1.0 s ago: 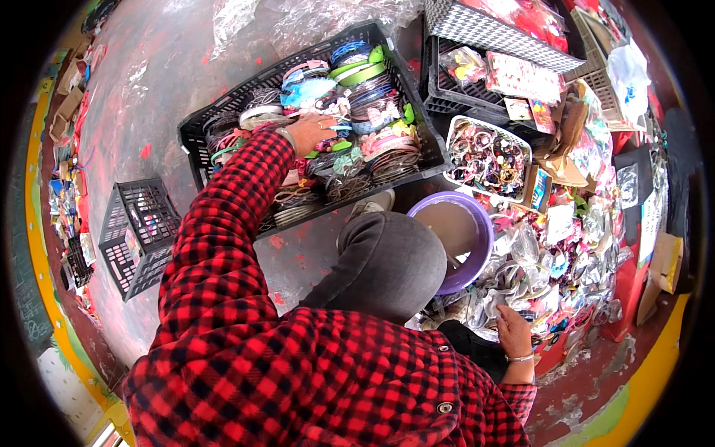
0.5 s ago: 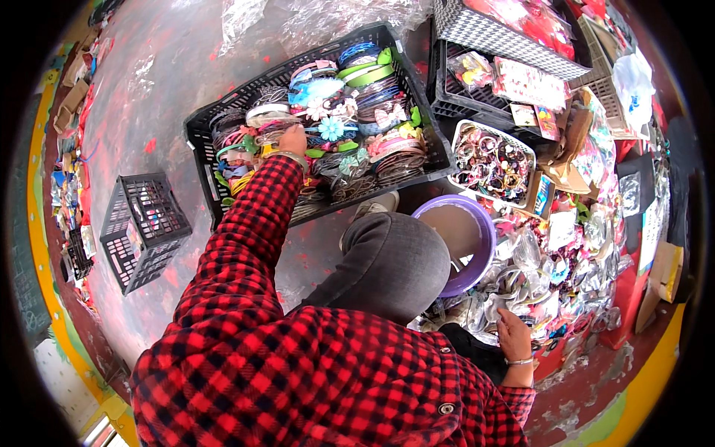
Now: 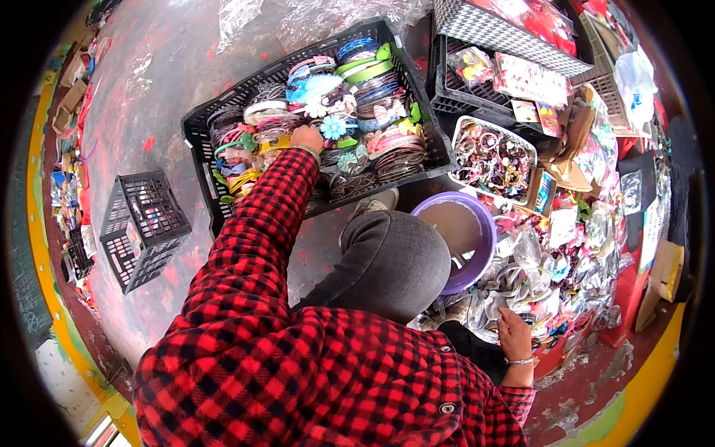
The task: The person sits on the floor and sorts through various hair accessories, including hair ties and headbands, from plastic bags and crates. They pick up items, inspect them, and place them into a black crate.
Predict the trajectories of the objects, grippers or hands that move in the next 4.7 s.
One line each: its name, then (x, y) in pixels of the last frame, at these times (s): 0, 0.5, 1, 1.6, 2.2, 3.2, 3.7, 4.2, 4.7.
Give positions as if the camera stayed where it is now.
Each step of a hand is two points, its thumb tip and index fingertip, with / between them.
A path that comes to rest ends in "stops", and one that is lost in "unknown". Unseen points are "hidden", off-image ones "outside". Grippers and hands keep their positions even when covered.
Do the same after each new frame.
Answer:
left hand: (315, 129)/(309, 131) (312, 134)/(308, 135) (336, 153)/(334, 150) (341, 163)/(346, 156) (339, 170)/(343, 162) (332, 170)/(337, 164) (256, 178)/(258, 175) (260, 160)/(257, 148) (272, 156)/(268, 153)
right hand: (502, 323)/(502, 311) (503, 323)/(503, 310) (502, 324)/(503, 311) (502, 324)/(502, 311) (503, 324)/(503, 311) (502, 320)/(503, 308) (505, 316)/(505, 305) (481, 330)/(482, 318) (477, 329)/(477, 317)

